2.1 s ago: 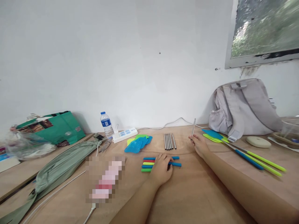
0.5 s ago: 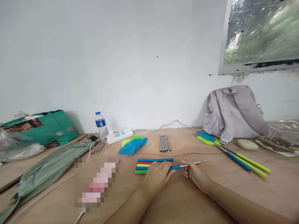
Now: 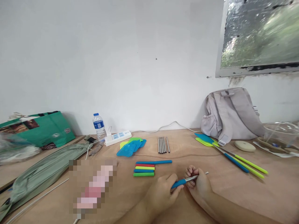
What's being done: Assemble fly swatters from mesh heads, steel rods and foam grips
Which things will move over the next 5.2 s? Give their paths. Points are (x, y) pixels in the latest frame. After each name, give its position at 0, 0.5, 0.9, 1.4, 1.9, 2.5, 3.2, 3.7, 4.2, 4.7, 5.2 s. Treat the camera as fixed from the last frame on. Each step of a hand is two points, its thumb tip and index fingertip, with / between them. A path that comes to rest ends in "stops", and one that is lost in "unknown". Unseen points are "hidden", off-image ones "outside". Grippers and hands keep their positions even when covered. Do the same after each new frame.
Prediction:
blue foam grip: (178, 184) (185, 188) (183, 178) (193, 179) (191, 181) (191, 162) (190, 164) (194, 166) (196, 169) (196, 169) (195, 172)
telescopic steel rod: (196, 177) (200, 180) (200, 163) (191, 156) (187, 155) (179, 151) (175, 159) (179, 164) (180, 168) (181, 168) (176, 167)
blue mesh swatter head: (127, 150) (127, 150) (127, 150) (130, 147) (131, 147) (142, 151) (151, 159) (154, 164) (156, 166) (157, 165) (154, 160)
left hand: (179, 187)/(177, 188) (186, 193)/(185, 192) (166, 177)/(167, 166) (130, 157)/(132, 146) (127, 158)/(133, 149) (135, 148)/(135, 145) (146, 152)/(146, 149) (154, 160)/(150, 151) (158, 166)/(151, 154) (158, 166)/(154, 157) (153, 159)/(146, 145)
right hand: (191, 172)/(192, 173) (189, 176)/(189, 179) (184, 166)/(185, 169) (184, 160)/(188, 164) (183, 161)/(186, 164) (183, 159)/(180, 157) (184, 164)/(178, 160) (183, 167)/(181, 167) (182, 169)/(181, 171) (181, 170)/(181, 170) (178, 172)/(177, 172)

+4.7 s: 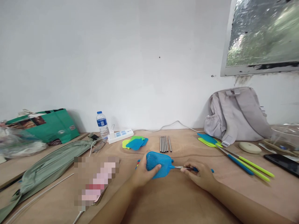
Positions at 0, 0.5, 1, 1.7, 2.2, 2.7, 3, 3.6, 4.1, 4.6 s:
blue foam grip: (198, 170) (197, 173) (199, 173) (200, 166) (204, 162) (212, 157) (215, 156) (200, 165) hidden hidden
telescopic steel rod: (183, 167) (178, 166) (178, 170) (175, 166) (175, 164) (175, 158) (174, 156) (162, 157) stops
blue mesh swatter head: (159, 164) (156, 159) (149, 163) (144, 162) (142, 161) (136, 153) (133, 152) (114, 148) (100, 156) (97, 160)
left hand: (160, 165)/(156, 156) (155, 158)/(148, 144) (167, 170)/(168, 168) (166, 168)/(166, 168) (162, 165)/(165, 164) (149, 160)/(154, 159) (145, 157)/(150, 157) (167, 164)/(173, 158) (151, 159)/(158, 156) (148, 157)/(155, 155)
right hand: (183, 169)/(183, 170) (180, 172)/(179, 171) (180, 174)/(179, 176) (180, 169)/(178, 167) (185, 165)/(184, 164) (194, 158)/(195, 160) (199, 156)/(200, 159) (186, 163)/(187, 167) (189, 161)/(189, 163) (201, 156)/(199, 158)

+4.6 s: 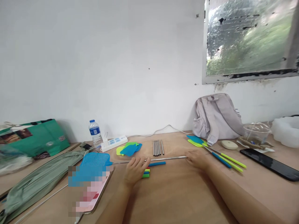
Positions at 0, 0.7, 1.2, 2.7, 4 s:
telescopic steel rod: (154, 160) (162, 161) (161, 160) (166, 161) (163, 158)
blue mesh swatter head: (92, 168) (92, 171) (84, 170) (82, 170) (84, 166)
left hand: (142, 162)/(148, 159) (142, 164)/(146, 162) (135, 163)/(138, 161) (132, 165)/(135, 165) (132, 162)/(133, 160)
right hand: (190, 156)/(189, 159) (204, 155)/(206, 158) (205, 154)/(207, 156) (219, 154)/(219, 156) (214, 153)/(217, 154)

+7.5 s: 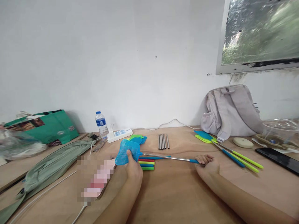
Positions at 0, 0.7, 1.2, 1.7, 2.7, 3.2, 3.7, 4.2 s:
blue foam grip: (200, 162) (191, 159) (204, 152) (209, 152) (191, 159) (221, 152) (228, 161) (228, 161)
telescopic steel rod: (166, 157) (161, 153) (176, 154) (182, 155) (175, 156) (207, 146) (208, 149) (208, 149)
blue mesh swatter head: (128, 152) (126, 147) (139, 158) (144, 159) (148, 156) (190, 139) stops
left hand: (126, 151)/(127, 149) (129, 145)/(127, 144) (144, 159)/(142, 150) unknown
right hand: (208, 153)/(212, 163) (191, 158)/(190, 159) (201, 155)/(205, 157) (206, 155)/(209, 159) (190, 160)/(184, 157) (216, 151)/(217, 153) (202, 157)/(197, 156) (170, 144)/(167, 144)

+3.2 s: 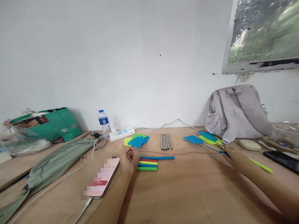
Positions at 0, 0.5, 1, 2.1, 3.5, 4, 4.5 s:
blue foam grip: (227, 154) (236, 163) stops
blue foam grip: (166, 158) (166, 158) (166, 158) (168, 160) (178, 165) (184, 167) (188, 164)
telescopic steel rod: (171, 141) (171, 141) (170, 142) (191, 139) (196, 159) (201, 160) (195, 149)
left hand: (130, 148)/(130, 151) (138, 149)/(139, 155) (160, 160)/(161, 154) (164, 162)/(167, 158) (176, 169)/(177, 166) (182, 171)/(183, 169) (142, 147)/(140, 142)
right hand: (221, 153)/(221, 155) (206, 158)/(201, 157) (173, 144)/(170, 144) (183, 140)/(186, 141) (187, 155)/(182, 161) (185, 159)/(182, 165) (183, 155)/(183, 157)

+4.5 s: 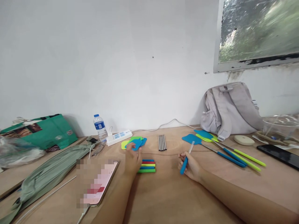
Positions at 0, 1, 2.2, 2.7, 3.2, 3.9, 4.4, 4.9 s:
blue foam grip: (185, 164) (188, 162) (193, 161) (195, 162) (191, 164) stops
telescopic steel rod: (191, 148) (181, 142) (194, 139) (198, 145) (187, 146) (173, 156) (172, 158) (173, 161)
blue mesh swatter head: (135, 144) (135, 145) (135, 145) (140, 148) (144, 151) (149, 155) (150, 156) (150, 157)
left hand: (139, 150)/(137, 144) (135, 155)/(139, 151) (133, 146)/(126, 138) unknown
right hand: (180, 155)/(180, 157) (183, 149)/(184, 158) (192, 139)/(192, 136) (192, 134)/(202, 145) (182, 146)/(185, 152) (184, 164)/(180, 163) stops

